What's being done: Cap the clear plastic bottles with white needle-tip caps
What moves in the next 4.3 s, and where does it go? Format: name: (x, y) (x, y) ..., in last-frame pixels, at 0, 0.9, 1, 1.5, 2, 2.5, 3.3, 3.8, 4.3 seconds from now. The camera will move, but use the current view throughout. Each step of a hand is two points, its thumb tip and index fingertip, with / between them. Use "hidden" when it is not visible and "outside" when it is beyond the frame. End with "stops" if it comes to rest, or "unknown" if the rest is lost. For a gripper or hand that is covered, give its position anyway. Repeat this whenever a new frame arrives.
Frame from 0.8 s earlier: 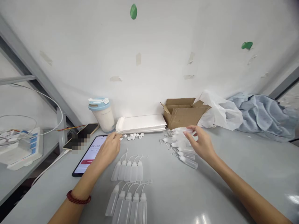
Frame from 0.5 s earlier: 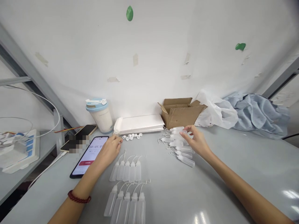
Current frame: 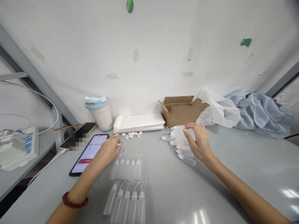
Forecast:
clear plastic squeeze bottle: (141, 208) (147, 206) (147, 207) (158, 173) (159, 171) (161, 166) (164, 170) (164, 172) (163, 167)
white needle-tip cap: (118, 144) (138, 148) (138, 149) (144, 151) (148, 154) (154, 157) (155, 162) (155, 165) (153, 164)
left hand: (117, 145)/(121, 145) (138, 149)/(139, 145) (140, 150)/(140, 146) (145, 150)/(144, 148) (156, 160)/(156, 156) (154, 157)/(153, 148) (157, 163)/(158, 163) (157, 166)/(157, 165) (156, 164)/(155, 167)
right hand: (185, 130)/(185, 130) outside/(145, 214) outside/(147, 214) (159, 180)/(157, 180) (164, 182)/(162, 187) (164, 161)/(166, 167) (164, 160)/(169, 167) (163, 162)/(168, 168) (160, 171)/(162, 161)

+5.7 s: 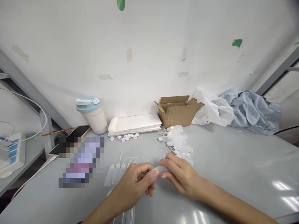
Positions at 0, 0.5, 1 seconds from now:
clear plastic squeeze bottle: (163, 169) (165, 160) (181, 124)
white needle-tip cap: (156, 170) (157, 161) (175, 122)
left hand: (159, 171)/(156, 187) (147, 164)/(150, 165) (123, 141)/(128, 139)
right hand: (162, 172)/(157, 170) (164, 157)/(161, 160) (181, 126)/(177, 120)

